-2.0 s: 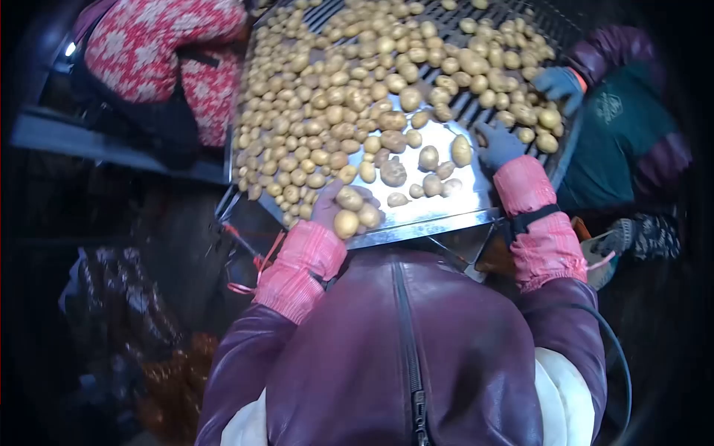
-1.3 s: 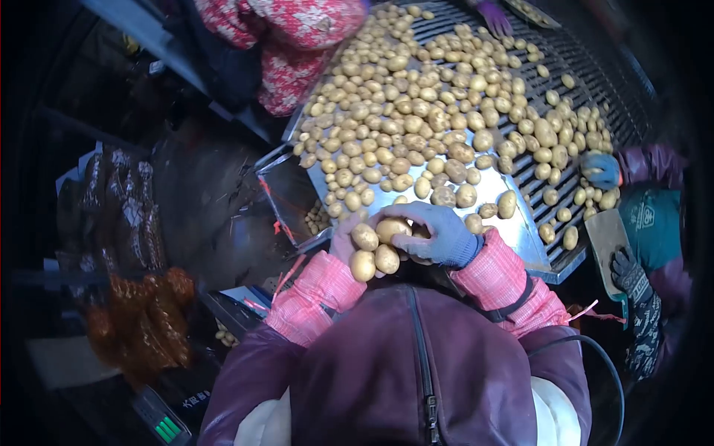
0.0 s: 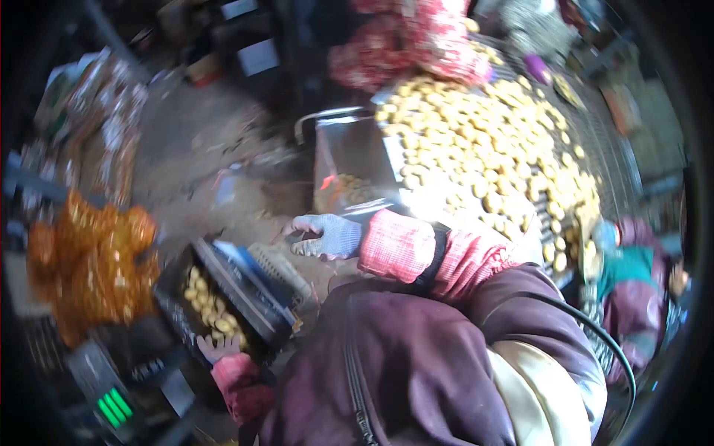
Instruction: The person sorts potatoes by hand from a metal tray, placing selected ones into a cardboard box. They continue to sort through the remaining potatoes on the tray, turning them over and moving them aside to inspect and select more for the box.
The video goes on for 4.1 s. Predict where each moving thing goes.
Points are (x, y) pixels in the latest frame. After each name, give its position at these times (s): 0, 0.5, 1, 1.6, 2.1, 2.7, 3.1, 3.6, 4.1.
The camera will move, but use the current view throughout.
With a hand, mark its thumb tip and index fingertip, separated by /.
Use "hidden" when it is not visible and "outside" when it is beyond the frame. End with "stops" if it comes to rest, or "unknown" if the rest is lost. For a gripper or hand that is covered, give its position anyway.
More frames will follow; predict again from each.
left hand: (195, 335)/(207, 331) (451, 187)/(454, 165) (614, 268)/(625, 246) (582, 256)/(595, 234) (576, 256)/(590, 234) (572, 247)/(573, 234) (468, 196)/(476, 171) (440, 174)/(445, 160) (467, 179)/(472, 189)
right hand: (294, 252)/(286, 235) (469, 224)/(460, 214) (500, 224)/(494, 216) (504, 235)/(506, 226) (502, 237)/(505, 226) (502, 233)/(507, 223) (502, 233)/(508, 224) (490, 202)/(491, 195) (497, 208)/(501, 198)

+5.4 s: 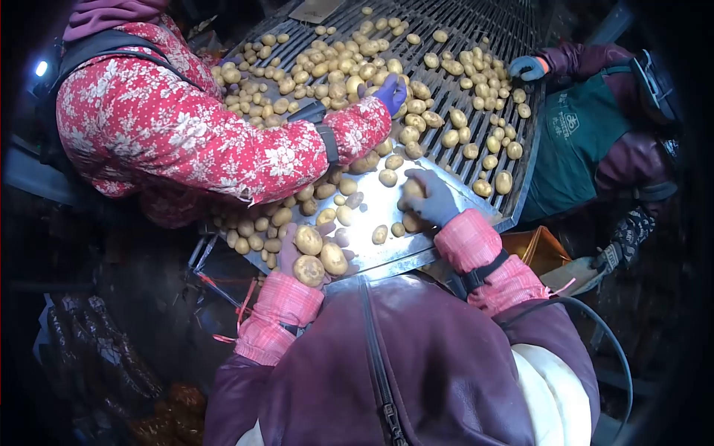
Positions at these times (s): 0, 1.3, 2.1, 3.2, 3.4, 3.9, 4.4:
handful of large potatoes: (317, 256) (301, 281) (290, 406) hidden hidden hidden hidden
left hand: (292, 223)/(330, 223) (268, 268)/(296, 249) (263, 408)/(272, 388) (284, 418)/(287, 416) (268, 417)/(267, 421) (252, 413)/(239, 415) (240, 424)/(236, 425)
right hand: (404, 204)/(404, 178) (366, 172)/(349, 159) (291, 395)/(282, 384) (277, 288)/(251, 281) (291, 276)/(268, 270) (288, 279)/(271, 276) (295, 269)/(277, 268)

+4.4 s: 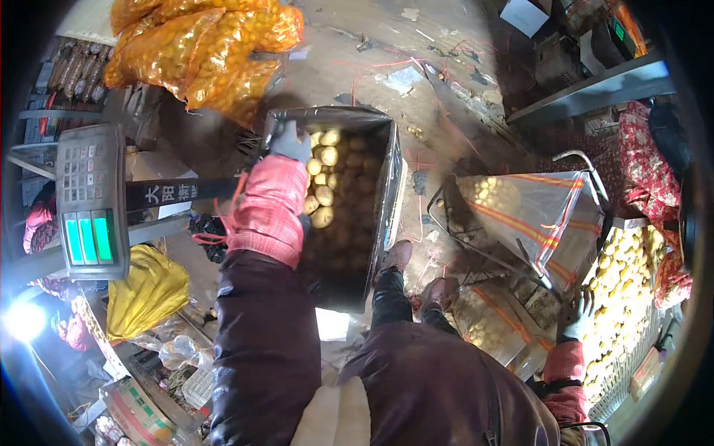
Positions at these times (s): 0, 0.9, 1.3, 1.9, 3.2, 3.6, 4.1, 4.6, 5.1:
left hand: (305, 134)/(298, 124) (372, 156)/(361, 153) (370, 170)/(360, 164) (374, 149)/(363, 140) (371, 154)/(354, 139) (342, 155)/(312, 139) (336, 192)/(317, 168) (343, 273)/(330, 253) (330, 280)/(326, 268)

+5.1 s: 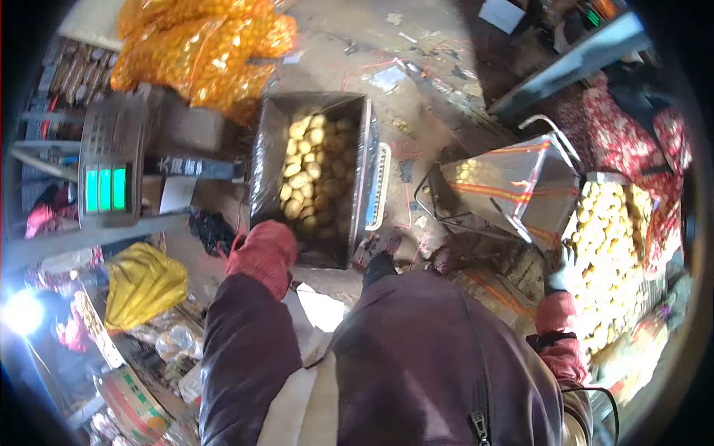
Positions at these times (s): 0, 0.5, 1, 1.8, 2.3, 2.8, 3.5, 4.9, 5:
cardboard box with black plastic liner: (312, 178) (431, 213) hidden hidden hidden hidden hidden hidden hidden
left hand: (317, 240)/(314, 232) (479, 189)/(468, 192) (577, 298)/(580, 293) (574, 297)/(576, 293) (572, 299)/(575, 293) (571, 298)/(574, 293) (581, 283)/(599, 265) (606, 281)/(599, 284) (598, 276)/(592, 283)
right hand: (550, 255)/(559, 242) (555, 260)/(567, 248) (577, 337)/(588, 330) (572, 377)/(575, 380) (581, 372)/(580, 374) (564, 367)/(569, 373) (566, 340)/(579, 334) (605, 299)/(604, 292) (608, 301)/(610, 297)

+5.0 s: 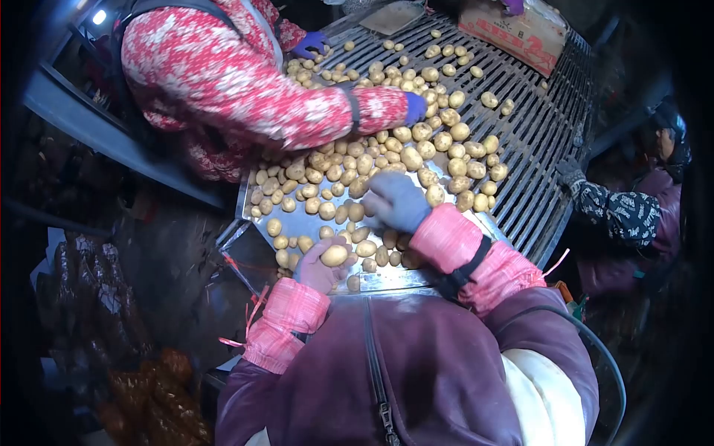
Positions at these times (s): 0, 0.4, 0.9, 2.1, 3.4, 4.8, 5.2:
handful of yellow potatoes: (334, 255) (336, 269) (335, 270) (336, 268) (346, 268) (337, 272) (305, 344)
small handful of yellow potatoes: hidden hidden hidden hidden hidden (393, 183) (322, 315)
left hand: (323, 241)/(339, 238) (336, 251)/(345, 241) (327, 246)/(349, 249) (314, 238)/(346, 242) (346, 241)/(367, 235) (315, 246)/(345, 234) (278, 327)/(300, 311)
right hand: (371, 199)/(371, 186) (394, 178)/(393, 162) (421, 207)/(421, 183) (444, 185)/(443, 169) (421, 182)/(418, 167) (383, 179)/(380, 161) (322, 315)/(306, 295)

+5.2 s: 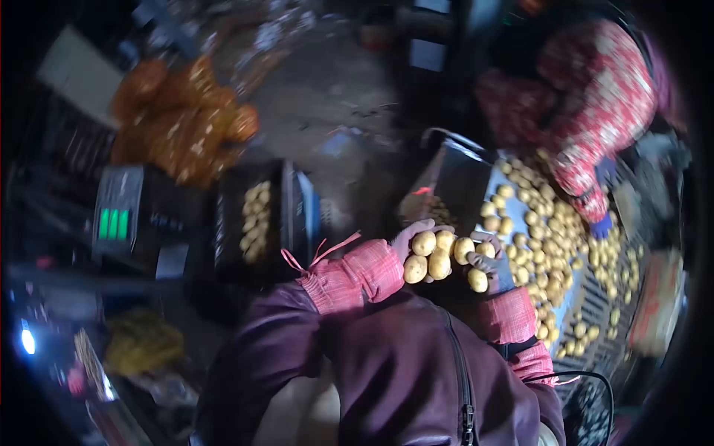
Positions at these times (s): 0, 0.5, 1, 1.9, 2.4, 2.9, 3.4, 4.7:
handful of yellow potatoes: (430, 255) (282, 257) hidden hidden hidden hidden hidden hidden
small handful of yellow potatoes: (475, 261) (310, 234) hidden hidden hidden hidden hidden hidden
oval yellow potato: hidden hidden hidden (564, 340) (564, 340) (571, 328) (556, 350) (476, 261)
left hand: (441, 225)/(464, 239) (258, 231)/(284, 230) (259, 209)/(266, 206) (480, 285)/(485, 277) (480, 285)/(485, 277) (480, 283)/(488, 275) (472, 285)/(477, 276) (505, 261)/(502, 271)
right hand: (480, 261)/(484, 240) (313, 225)/(305, 214) (357, 216)/(351, 204) (519, 358)/(528, 355) (565, 340)/(574, 342) (567, 333)/(578, 320) (552, 352)/(565, 349) (554, 308)/(566, 302)

